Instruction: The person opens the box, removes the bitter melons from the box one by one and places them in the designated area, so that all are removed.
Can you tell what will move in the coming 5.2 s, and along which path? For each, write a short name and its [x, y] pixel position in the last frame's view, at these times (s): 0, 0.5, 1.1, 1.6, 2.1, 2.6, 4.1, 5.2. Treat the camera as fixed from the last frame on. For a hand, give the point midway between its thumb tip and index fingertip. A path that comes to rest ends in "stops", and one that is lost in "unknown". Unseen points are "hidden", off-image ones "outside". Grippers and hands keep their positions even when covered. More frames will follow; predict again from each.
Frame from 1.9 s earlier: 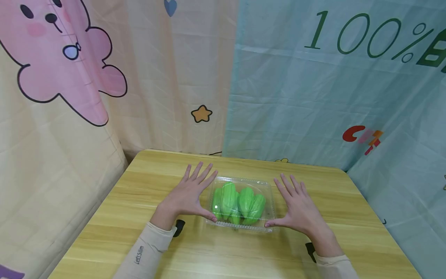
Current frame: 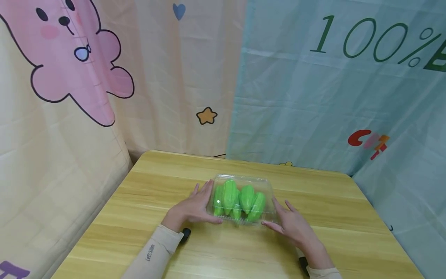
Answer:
left hand: [215, 201] [214, 201] [216, 196] [217, 193] [213, 191] [213, 196] [217, 203] [218, 203]
right hand: [267, 211] [268, 211] [268, 210] [268, 210] [269, 209] [271, 208] [266, 196] [265, 186]

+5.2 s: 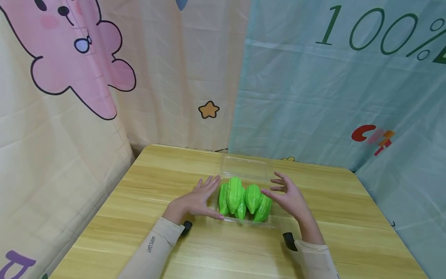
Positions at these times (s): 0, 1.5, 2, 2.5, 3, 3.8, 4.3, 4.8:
green bitter melon: [253, 198] [253, 198] [253, 198] [254, 198] [256, 198] [275, 191] [294, 190] [305, 193]
right hand: [268, 181] [262, 186] [255, 189] [255, 193] [254, 197] [273, 190] [292, 189] [304, 191]

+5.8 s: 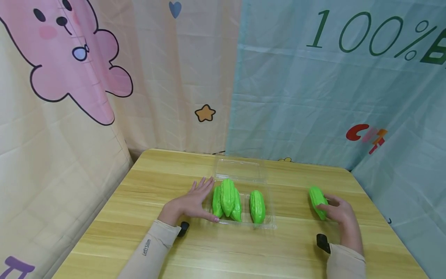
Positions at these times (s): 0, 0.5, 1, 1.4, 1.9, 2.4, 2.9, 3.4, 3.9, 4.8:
right hand: [321, 201] [323, 203] [324, 200] [326, 192] [321, 188] [310, 183] [294, 184] [279, 189] [269, 193] [254, 197]

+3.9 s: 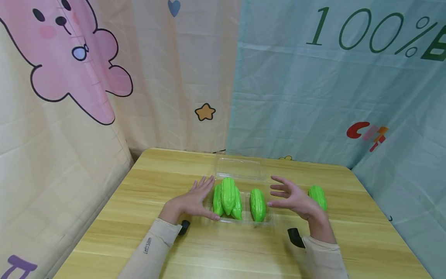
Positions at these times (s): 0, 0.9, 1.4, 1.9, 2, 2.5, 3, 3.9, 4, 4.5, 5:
green bitter melon: [258, 205] [258, 205] [256, 203] [254, 201] [252, 201] [249, 201] [249, 199] [273, 186] [278, 186] [290, 187] [299, 193]
right hand: [269, 191] [254, 196] [252, 197] [249, 202] [248, 203] [247, 203] [246, 202] [271, 186] [275, 185] [289, 187] [298, 192]

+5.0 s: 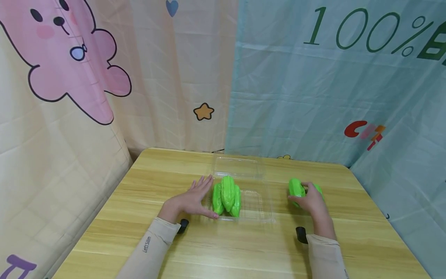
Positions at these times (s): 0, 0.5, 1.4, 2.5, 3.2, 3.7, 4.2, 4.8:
right hand: [297, 191] [302, 193] [298, 196] [296, 177] [291, 175] [280, 177] [271, 180] [257, 186]

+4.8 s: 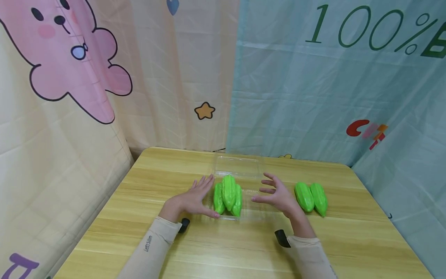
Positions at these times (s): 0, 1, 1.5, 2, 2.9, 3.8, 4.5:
right hand: [258, 186] [245, 193] [242, 195] [238, 198] [233, 201] stops

